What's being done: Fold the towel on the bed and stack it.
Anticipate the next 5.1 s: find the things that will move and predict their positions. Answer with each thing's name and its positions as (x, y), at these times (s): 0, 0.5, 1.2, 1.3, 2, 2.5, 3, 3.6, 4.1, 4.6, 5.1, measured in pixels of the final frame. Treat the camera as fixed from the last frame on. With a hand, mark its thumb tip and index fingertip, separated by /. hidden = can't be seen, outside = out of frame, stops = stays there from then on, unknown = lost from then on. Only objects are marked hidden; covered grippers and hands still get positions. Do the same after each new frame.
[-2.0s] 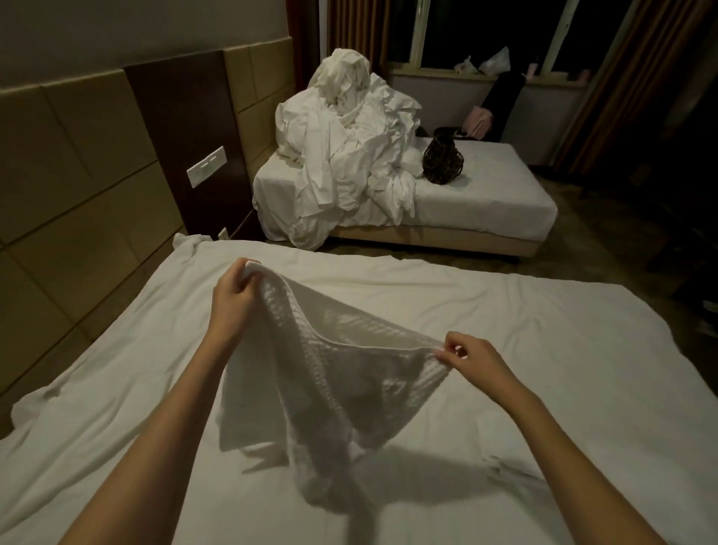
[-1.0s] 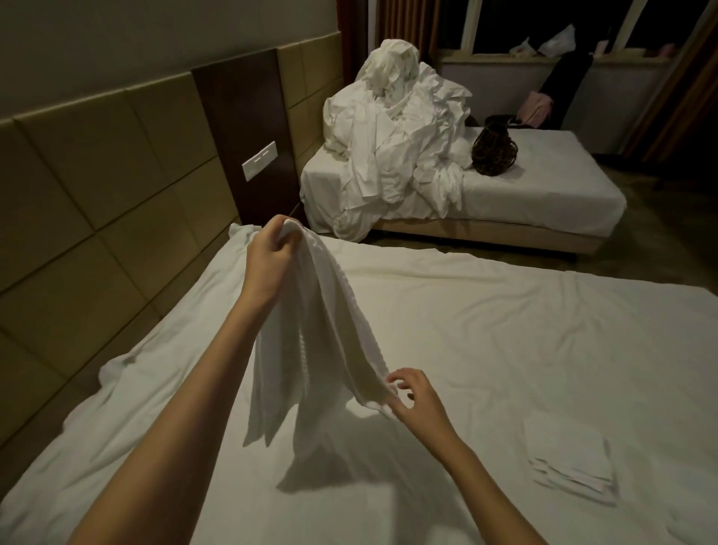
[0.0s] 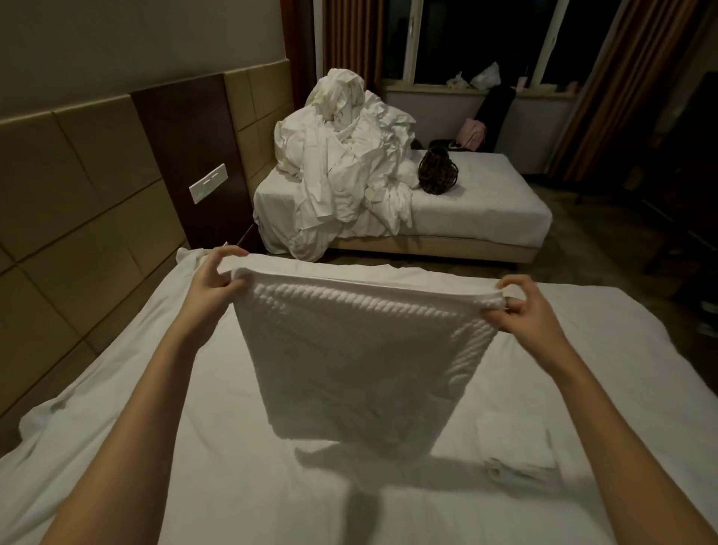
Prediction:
white textured towel: (361, 360) (367, 370) (380, 375) (383, 385) (379, 411) (357, 378) (362, 340) (386, 330) (378, 497) outside outside
left hand: (250, 279)/(250, 256) (254, 296)/(259, 299) (345, 318)/(362, 296) (366, 326)/(379, 300) (400, 321)/(399, 303) (335, 291)/(350, 294) (324, 277)/(327, 259) (343, 316)/(351, 310) outside outside outside
right hand: (480, 308)/(491, 289) (511, 318)/(496, 325) (429, 328)/(427, 309) (410, 328)/(407, 306) (397, 338)/(409, 296) (404, 338)/(415, 306) (399, 290)/(396, 279) (421, 337)/(420, 322) outside outside outside

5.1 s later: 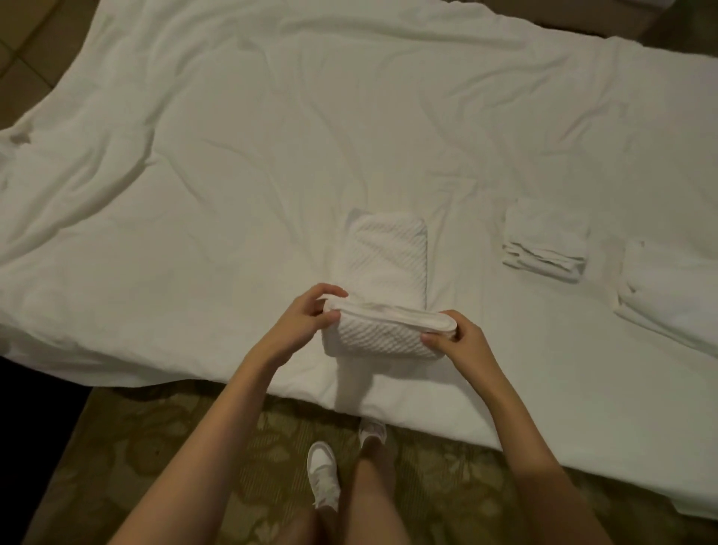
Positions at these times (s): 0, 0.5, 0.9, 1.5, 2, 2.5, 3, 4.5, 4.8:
white textured towel: (385, 298) (394, 244) (396, 234) (402, 233) (484, 281) (577, 378) (654, 324) outside outside
plain white folded towel: (673, 292) (673, 292) (673, 292) (673, 292) (673, 292) (673, 292) (673, 292) (641, 300) (642, 288)
left hand: (335, 314)/(346, 300) (349, 217)/(351, 208) (363, 213)/(347, 205) (372, 235)/(356, 244) (444, 271)/(421, 256) (504, 338)/(486, 314) (569, 343)/(542, 330) (691, 279)/(637, 254) outside/(655, 226)
right hand: (420, 335)/(426, 324) (415, 262)/(425, 244) (410, 239)/(419, 229) (413, 251)/(418, 254) (495, 277)/(492, 270) (581, 360)/(570, 332) (619, 310)/(609, 286) outside outside

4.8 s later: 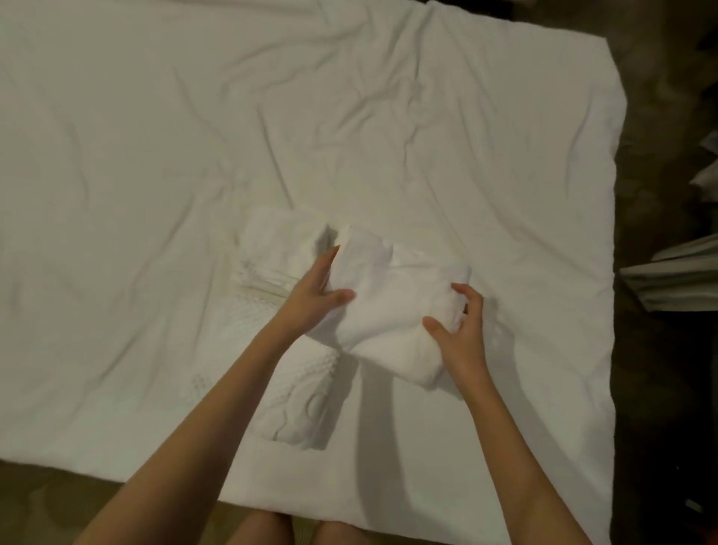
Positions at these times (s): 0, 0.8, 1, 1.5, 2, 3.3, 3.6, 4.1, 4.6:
plain white folded towel: (390, 309) (294, 374) (291, 391) (291, 391) (291, 391) (291, 391) (271, 416) (271, 414) (303, 415)
small white folded washcloths: (280, 249) (280, 249) (280, 249) (290, 250) (281, 231) (263, 361) (265, 359) (271, 356) (303, 364)
left hand: (363, 293)/(342, 248) (234, 313)/(215, 274) (233, 262)/(229, 243) (256, 243)/(253, 222) (246, 228)/(242, 200) (237, 349)/(205, 312) (229, 354)/(207, 318) (243, 346)/(235, 330) (273, 352)/(263, 329)
right hand: (420, 321)/(448, 286) (290, 323)/(308, 310) (292, 276)/(313, 263) (305, 259)/(324, 239) (303, 240)/(321, 217) (281, 360)/(333, 328) (284, 363)/(344, 334) (291, 355)/(353, 327) (327, 367)/(393, 314)

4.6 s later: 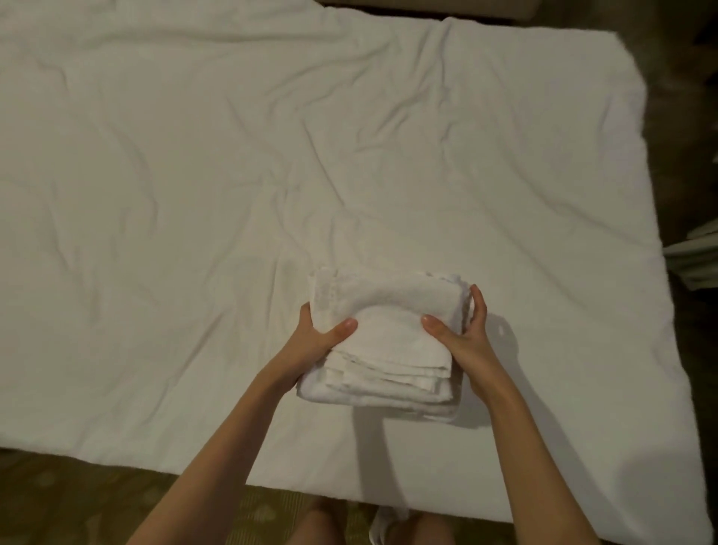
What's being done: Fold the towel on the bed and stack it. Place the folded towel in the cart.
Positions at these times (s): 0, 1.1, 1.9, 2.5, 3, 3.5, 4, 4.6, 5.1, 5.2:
plain white folded towel: (376, 399) outside outside outside outside outside outside outside outside outside
small white folded washcloths: (388, 331) (89, 528) outside outside outside outside outside outside outside outside
left hand: (360, 321)/(345, 303) outside outside outside outside outside outside outside outside outside
right hand: (423, 321)/(467, 280) (129, 519)/(231, 315) outside outside outside outside outside outside outside outside

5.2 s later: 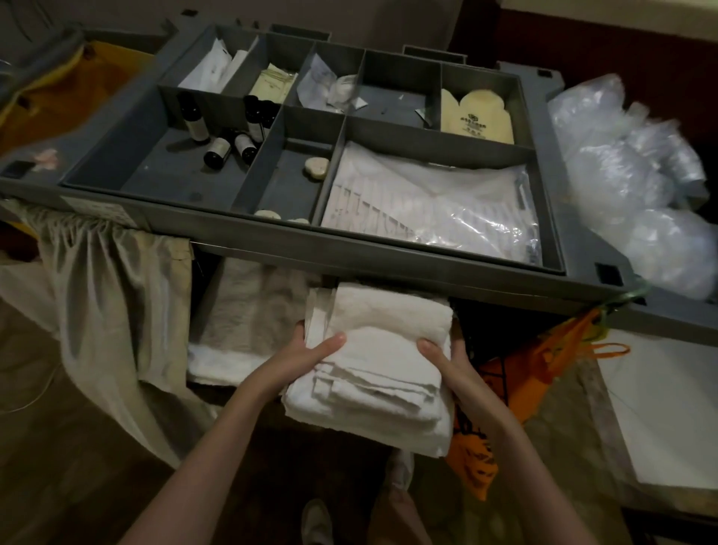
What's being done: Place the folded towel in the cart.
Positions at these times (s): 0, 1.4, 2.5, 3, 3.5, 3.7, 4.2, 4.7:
plain white folded towel: (368, 418) (364, 347) stops
small white folded washcloths: (384, 343) (382, 329) (477, 372) (515, 366) (496, 371) (492, 373) (486, 375) (492, 375)
left hand: (345, 332)/(317, 319) (345, 327)/(325, 289) (447, 357)/(446, 312) (481, 362)/(471, 323) (492, 385)/(489, 369) (491, 402)/(484, 381) (474, 403)/(480, 378) (452, 405)/(464, 380)
right hand: (419, 344)/(437, 323) (409, 334)/(422, 325) (498, 357)/(505, 338) (531, 376)/(554, 370) (481, 394)/(498, 399) (486, 398)/(514, 405) (496, 400)/(506, 375) (490, 412)/(487, 387)

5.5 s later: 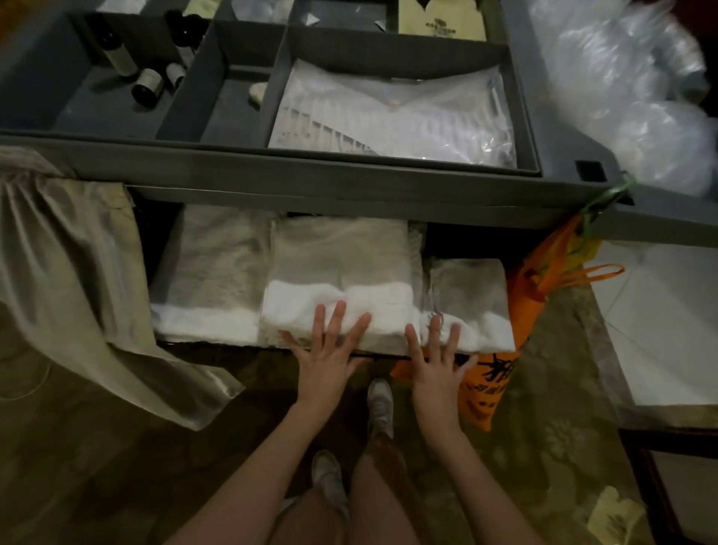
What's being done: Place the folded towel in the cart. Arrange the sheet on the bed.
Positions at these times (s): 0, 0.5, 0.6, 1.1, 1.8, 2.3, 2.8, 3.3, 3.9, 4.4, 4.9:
plain white folded towel: (339, 283) (349, 254) (349, 254) (348, 250) (348, 246) (349, 244) (349, 244) (349, 244) (349, 244) hidden hidden
small white folded washcloths: (469, 303) (467, 266) (466, 262) (467, 257) (458, 257) (458, 255) (454, 252) (454, 252) (454, 252) hidden hidden
black wire sliding shelf: (348, 355) (356, 303) (357, 293) (359, 282) (358, 281) (354, 281) (354, 281) (354, 281) (354, 281) hidden hidden
left hand: (366, 353)/(358, 303) (373, 299)/(365, 252) (373, 291)/(366, 239) (374, 279)/(362, 231) (375, 272)/(366, 233) (383, 280)/(364, 232) (364, 280)/(361, 249) (348, 332)/(316, 304) outside outside outside
right hand: (424, 372)/(413, 316) (402, 312)/(412, 261) (404, 299)/(412, 250) (419, 294)/(424, 256) (447, 283)/(447, 254) (435, 273)/(450, 241) (433, 283)/(438, 247) (402, 316)/(385, 285) outside outside outside

